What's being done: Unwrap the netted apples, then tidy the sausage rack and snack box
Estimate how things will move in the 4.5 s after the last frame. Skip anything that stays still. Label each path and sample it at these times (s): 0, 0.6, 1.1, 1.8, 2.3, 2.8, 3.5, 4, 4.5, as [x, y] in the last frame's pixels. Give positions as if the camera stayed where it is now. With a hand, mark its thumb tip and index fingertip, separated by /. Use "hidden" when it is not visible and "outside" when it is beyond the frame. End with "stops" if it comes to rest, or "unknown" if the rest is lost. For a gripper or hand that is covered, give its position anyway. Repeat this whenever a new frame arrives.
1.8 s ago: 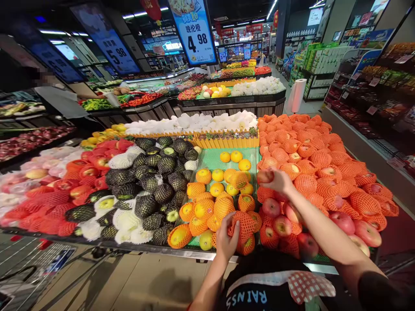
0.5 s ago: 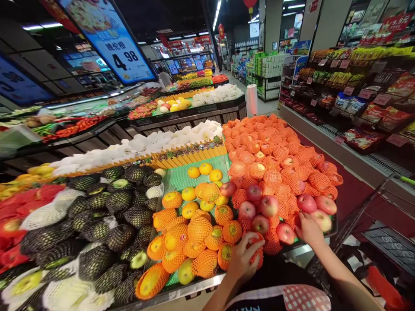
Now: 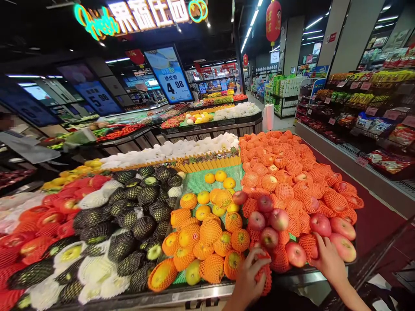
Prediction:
orange foam net: [263, 270] [286, 273] [244, 258] [261, 283] [266, 279] [263, 279] [264, 272] [235, 248] [229, 266]
orange foam net: [309, 246] [297, 257] [246, 239] hidden hidden hidden hidden hidden hidden
red apple: [311, 248] [310, 270] [317, 248] [313, 243] stops
red apple: [296, 254] [296, 254] [296, 254] [297, 251] [297, 248] [297, 248] [297, 277] [296, 250] [296, 250]
orange foam net: hidden hidden [279, 258] [279, 258] [275, 256] [275, 255] [274, 257] [238, 232] hidden
left hand: [260, 274]/[272, 263] [284, 251]/[287, 251] [235, 245]/[237, 245] [256, 272]/[256, 279] [266, 262]/[267, 243] [264, 263]/[263, 261] [262, 260]/[273, 247] [228, 242]/[234, 225] [228, 251]/[229, 245]
right hand: [315, 255]/[315, 232] [304, 278]/[305, 241] [322, 257]/[309, 238] [303, 257]/[293, 240] [275, 264]/[272, 265] [268, 263]/[280, 253] [307, 284]/[294, 267] [269, 265]/[277, 247] [268, 260]/[271, 247]

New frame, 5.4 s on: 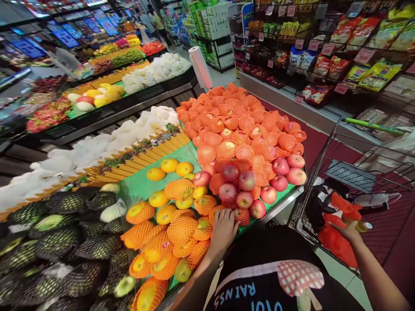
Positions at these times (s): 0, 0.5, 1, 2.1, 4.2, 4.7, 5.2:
red-yellow apple: [246, 181] [245, 180] [256, 170] [266, 176] stops
left hand: [238, 221]/[237, 214] [239, 224]/[241, 219] [243, 224]/[237, 211] [244, 229]/[233, 215] [229, 229]/[234, 226] [232, 195]/[224, 183] [233, 196]/[224, 183]

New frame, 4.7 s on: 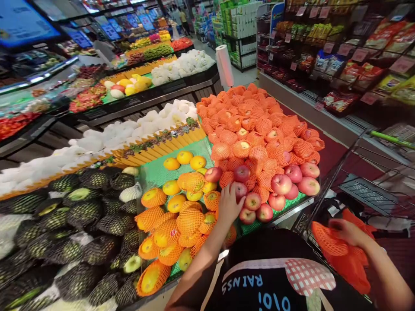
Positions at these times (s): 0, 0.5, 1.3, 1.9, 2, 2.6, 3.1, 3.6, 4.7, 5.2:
red-yellow apple: [281, 183] [281, 183] [281, 183] [281, 183] [281, 183] [280, 184] [296, 192] [282, 201] [281, 184] [281, 184]
pinkish red apple: [239, 190] [241, 190] [212, 187] stops
dark red apple: [242, 173] [242, 173] [229, 192] [213, 205] [213, 205] [211, 208] stops
orange foam net: hidden hidden hidden hidden hidden hidden [262, 192] [262, 193] [219, 188] [258, 197]
red apple: hidden hidden hidden hidden hidden hidden hidden hidden [211, 189] [251, 206]
left hand: [245, 196]/[239, 183] [245, 198]/[239, 183] [213, 192]/[205, 181] [204, 206]/[204, 195] [203, 206]/[205, 197] [254, 201]/[257, 194] [259, 201]/[261, 193] [260, 196]/[263, 192] [232, 198]/[205, 186] [262, 220]/[248, 196]

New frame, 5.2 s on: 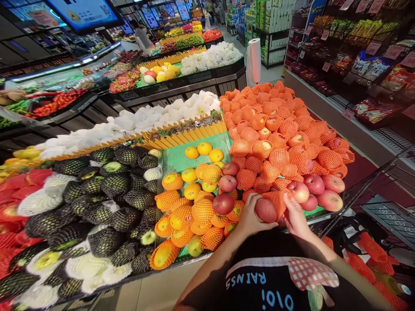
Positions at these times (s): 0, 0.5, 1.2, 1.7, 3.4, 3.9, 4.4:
red-yellow apple: [298, 192] [298, 192] [298, 192] [300, 193] [306, 203] stops
orange foam net: [276, 203] [332, 225] [320, 227] [326, 231] [324, 217] stops
red apple: [266, 210] [267, 193] [284, 197] hidden [287, 201] stops
left hand: [277, 228]/[264, 200] [275, 204]/[261, 183] [283, 211]/[285, 193] [301, 204]/[297, 186] [295, 192]/[296, 193] [297, 185]/[296, 189] unknown
right hand: [282, 195]/[276, 191] [313, 202]/[318, 204] [313, 205]/[316, 215] [317, 209]/[321, 215] [312, 214]/[307, 190] [312, 216]/[313, 193] [311, 213]/[315, 193]

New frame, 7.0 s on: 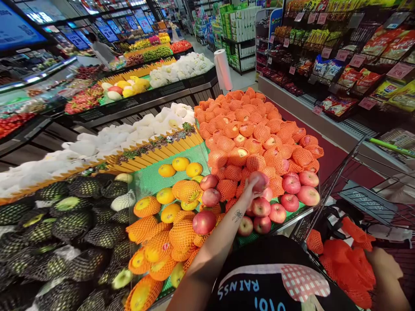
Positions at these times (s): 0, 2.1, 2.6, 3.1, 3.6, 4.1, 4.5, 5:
pink-red apple: [259, 181] [231, 205] [209, 206] [184, 207] [185, 210] stops
orange foam net: hidden hidden hidden hidden hidden [255, 163] [254, 163] [249, 204]
left hand: [257, 178]/[259, 178] [227, 218]/[231, 190] unknown
right hand: [359, 239]/[366, 249] [237, 210]/[228, 192] [257, 194]/[257, 187] [253, 203]/[253, 189] [257, 201]/[257, 186] [268, 182]/[274, 179] [259, 167]/[249, 155] [250, 220]/[247, 191]

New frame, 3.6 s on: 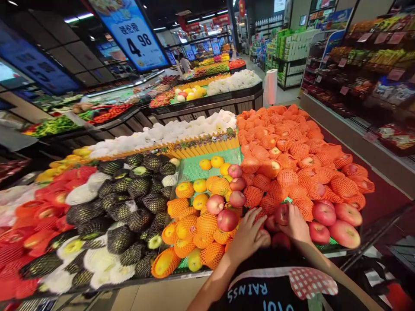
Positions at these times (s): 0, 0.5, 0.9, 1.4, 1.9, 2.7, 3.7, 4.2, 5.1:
orange foam net: hidden [287, 179] [286, 179] [277, 219] [277, 219] hidden hidden hidden hidden
red-yellow apple: hidden hidden hidden [271, 222] [269, 226] [194, 198] [201, 197] [196, 197] hidden
orange foam net: hidden hidden hidden hidden hidden hidden [276, 193] [277, 194] [202, 186]
pink-red apple: hidden hidden hidden hidden hidden hidden [277, 186] [290, 190] [275, 189]
left hand: [268, 237]/[270, 217] [264, 236]/[266, 220] [263, 239]/[266, 223] [268, 225]/[267, 217] [277, 240]/[268, 212] [204, 198]/[186, 196] [203, 202]/[197, 193] [257, 215]/[255, 199] [199, 202]/[196, 197]
right hand: [282, 219]/[286, 204] [299, 203]/[305, 202] [292, 185]/[283, 170] [276, 236]/[277, 206] unknown

